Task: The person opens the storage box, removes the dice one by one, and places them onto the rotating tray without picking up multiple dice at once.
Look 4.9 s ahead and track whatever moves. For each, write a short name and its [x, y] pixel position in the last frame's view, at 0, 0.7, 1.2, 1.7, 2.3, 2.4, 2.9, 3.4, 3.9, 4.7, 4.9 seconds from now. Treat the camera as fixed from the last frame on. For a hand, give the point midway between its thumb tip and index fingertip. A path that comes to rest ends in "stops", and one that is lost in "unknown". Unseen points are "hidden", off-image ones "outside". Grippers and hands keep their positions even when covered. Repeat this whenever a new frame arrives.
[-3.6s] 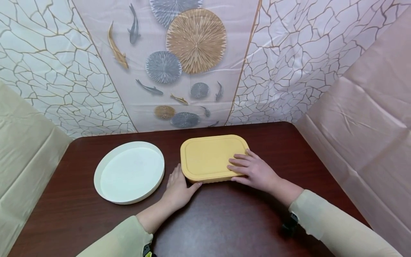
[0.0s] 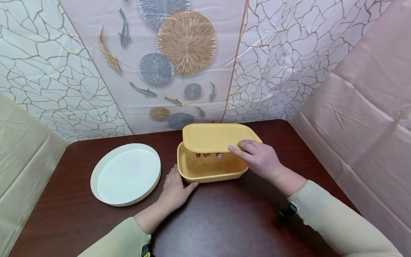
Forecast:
yellow box lid: [220, 137] [256, 126] [270, 137] [269, 147] [267, 154] [266, 154] [268, 156] [269, 153] stops
right hand: [239, 148] [278, 134] [295, 136] [293, 143] [289, 151] [289, 152] [292, 152] [294, 152] [294, 152] [290, 144] [282, 139]

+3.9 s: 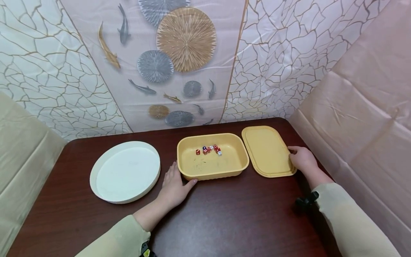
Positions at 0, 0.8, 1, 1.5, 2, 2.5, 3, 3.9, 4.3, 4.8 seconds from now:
right hand: [293, 150] [289, 142] [281, 138] [244, 138] [227, 147] [222, 150] [222, 153] [221, 151] [220, 148] [220, 147]

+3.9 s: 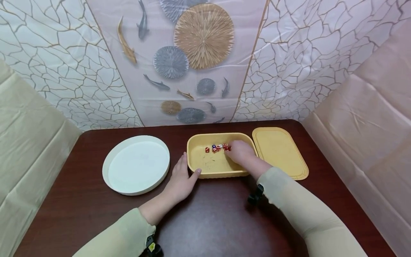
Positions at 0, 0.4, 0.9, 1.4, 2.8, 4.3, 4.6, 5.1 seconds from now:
red die: [228, 148] [228, 147] [228, 145] [221, 144] [194, 142] [147, 161] [146, 165] [146, 169]
right hand: [231, 150] [230, 147] [230, 146] [223, 143] [198, 143] [152, 162] [150, 167] [151, 170]

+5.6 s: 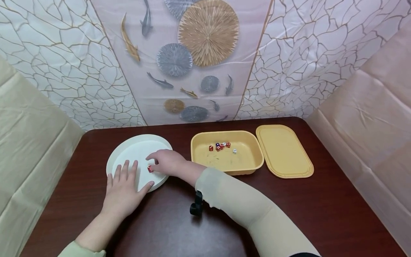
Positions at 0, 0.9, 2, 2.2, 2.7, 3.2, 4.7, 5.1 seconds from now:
white die: [234, 151] [234, 151] hidden hidden [235, 151] [233, 150] [185, 141] [169, 141]
right hand: [153, 163] [190, 146] [234, 147] [236, 149] [238, 151] [236, 150] [187, 141] [172, 142]

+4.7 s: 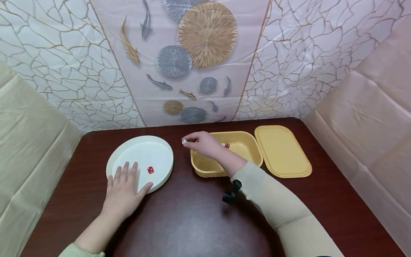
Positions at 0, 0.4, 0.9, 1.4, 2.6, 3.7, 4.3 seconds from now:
white die: [184, 141] [168, 141] [153, 153] [152, 162] stops
right hand: [187, 142] [172, 143] [157, 154] [157, 161] [169, 144] [230, 140] [232, 143]

